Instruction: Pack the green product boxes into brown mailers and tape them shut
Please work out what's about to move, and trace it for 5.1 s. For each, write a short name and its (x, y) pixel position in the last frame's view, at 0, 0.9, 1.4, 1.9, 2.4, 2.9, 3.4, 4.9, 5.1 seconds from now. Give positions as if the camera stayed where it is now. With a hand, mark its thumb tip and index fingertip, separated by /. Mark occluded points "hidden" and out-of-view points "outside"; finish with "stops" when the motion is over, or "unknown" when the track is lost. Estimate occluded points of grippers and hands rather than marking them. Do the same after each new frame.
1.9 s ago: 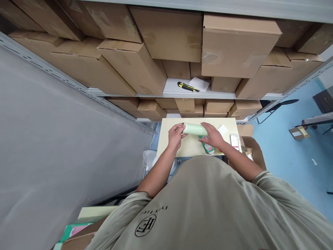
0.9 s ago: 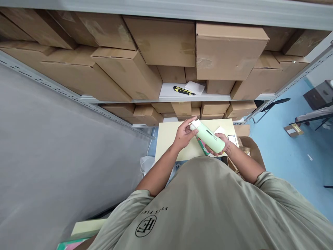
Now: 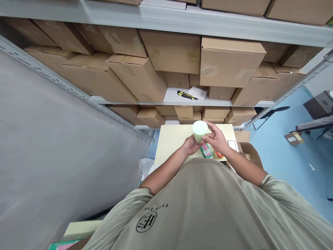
pale green bottle: (200, 132) (198, 131) (198, 132) (199, 136) (186, 131) (181, 134) (172, 134) (187, 125) (186, 123)
green and pink product box: (207, 150) (207, 150) (207, 150) (207, 150) (207, 150) (202, 146) (200, 142) (209, 133) (208, 133)
left hand: (200, 133)/(203, 133) (188, 128)/(185, 122) (205, 138)/(196, 126) (204, 135)/(198, 130) (187, 125)/(189, 128) (185, 129)/(182, 131) (174, 128)/(172, 129) (196, 129)/(196, 121) (194, 126)/(198, 120)
right hand: (201, 138)/(202, 120) (208, 133)/(207, 127) (204, 133)/(198, 148) (204, 143)/(198, 146) (201, 134)/(200, 143) (204, 159)/(207, 146) (203, 151)/(204, 147) (211, 144)/(211, 130) (210, 144)/(210, 131)

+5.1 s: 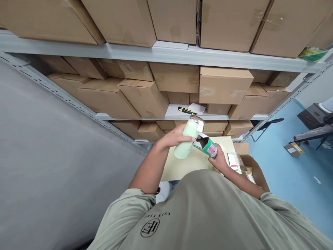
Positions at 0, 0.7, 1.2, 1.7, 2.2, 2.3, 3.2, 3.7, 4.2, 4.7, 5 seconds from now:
pale green bottle: (188, 138) (185, 129) (184, 129) (191, 132) (184, 124) (182, 123) (178, 125) (181, 125) hidden hidden hidden
green and pink product box: (209, 147) (209, 145) (207, 148) (204, 145) (203, 138) (203, 137) (201, 138) (206, 137) (211, 137) (216, 140) (216, 145)
left hand: (195, 141)/(198, 135) (187, 120)/(193, 126) (184, 121)/(185, 124) (198, 134)/(190, 126) (189, 124)/(181, 120) (187, 122)/(179, 119) (180, 122)/(182, 124) (177, 120)/(181, 122) (191, 125)/(192, 128) (202, 135)/(201, 136) (211, 143)/(207, 139)
right hand: (211, 158)/(210, 144) (213, 155)/(212, 141) (211, 159)/(210, 145) (207, 158)/(208, 145) (209, 151)/(213, 138) (209, 150)/(214, 137) (217, 143)/(212, 132) unknown

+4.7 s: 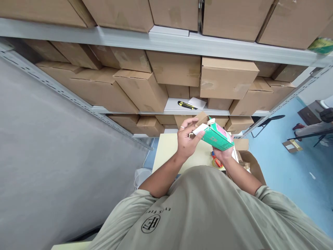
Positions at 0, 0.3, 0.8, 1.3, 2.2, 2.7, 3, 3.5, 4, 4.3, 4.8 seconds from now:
green and pink product box: (216, 136) (217, 141) (216, 143) (216, 142) (215, 140) (220, 139) (217, 141) (213, 150) (214, 151) (211, 144) (203, 146)
left hand: (203, 131)/(201, 132) (212, 140)/(208, 135) (213, 149)/(213, 135) (215, 148)/(208, 139) (205, 130)/(203, 131) (207, 167)/(213, 138) (207, 162)/(212, 144) (212, 160)/(208, 141) (212, 145)/(213, 143) (204, 134)/(206, 130) (197, 144)/(195, 141)
right hand: (231, 134)/(221, 130) (228, 134)/(216, 132) (226, 135)/(213, 132) (225, 136)/(213, 133) (226, 137)/(218, 135) (223, 137)/(218, 136) (217, 137)/(212, 136) (215, 138)/(205, 141) (215, 138)/(205, 141) (218, 135)/(210, 136) (216, 138)/(210, 142)

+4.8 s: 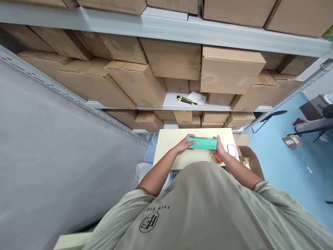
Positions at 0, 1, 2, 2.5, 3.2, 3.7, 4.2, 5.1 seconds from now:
green and pink product box: (203, 143) (190, 151) (191, 151) (191, 151) (191, 151) (191, 149) (194, 152) (194, 152)
left hand: (197, 141)/(195, 137) (186, 149)/(180, 148) (171, 171)/(169, 174) unknown
right hand: (217, 135)/(210, 138) (216, 162)/(219, 161) (217, 166)/(218, 168) (225, 161)/(225, 159) (229, 154)/(230, 152) (203, 152)/(201, 146) (185, 181)/(182, 178) (174, 215)/(173, 210)

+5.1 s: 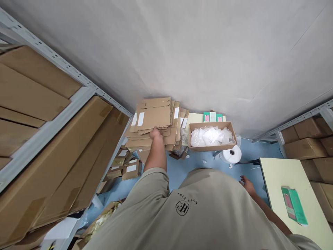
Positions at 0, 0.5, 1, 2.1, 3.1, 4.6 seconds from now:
brown cardboard mailer with white label: hidden (152, 108) hidden (223, 127) (224, 128) (268, 156)
right hand: (240, 181)/(240, 178) (239, 181)/(239, 179) (243, 141)/(242, 136) (252, 143)/(255, 139) (255, 145)/(254, 146) (298, 178)/(283, 167)

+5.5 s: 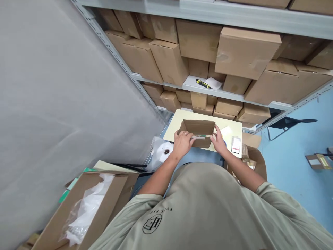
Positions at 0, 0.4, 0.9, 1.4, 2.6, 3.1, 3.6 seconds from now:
brown cardboard mailer with white label: (197, 133) (199, 136) (201, 134) (201, 136) stops
left hand: (193, 138)/(193, 138) (194, 141)/(196, 143) (198, 138)/(196, 127) (193, 144)/(198, 135) (196, 136)/(197, 137) (197, 144)/(198, 136) (195, 144)/(197, 137)

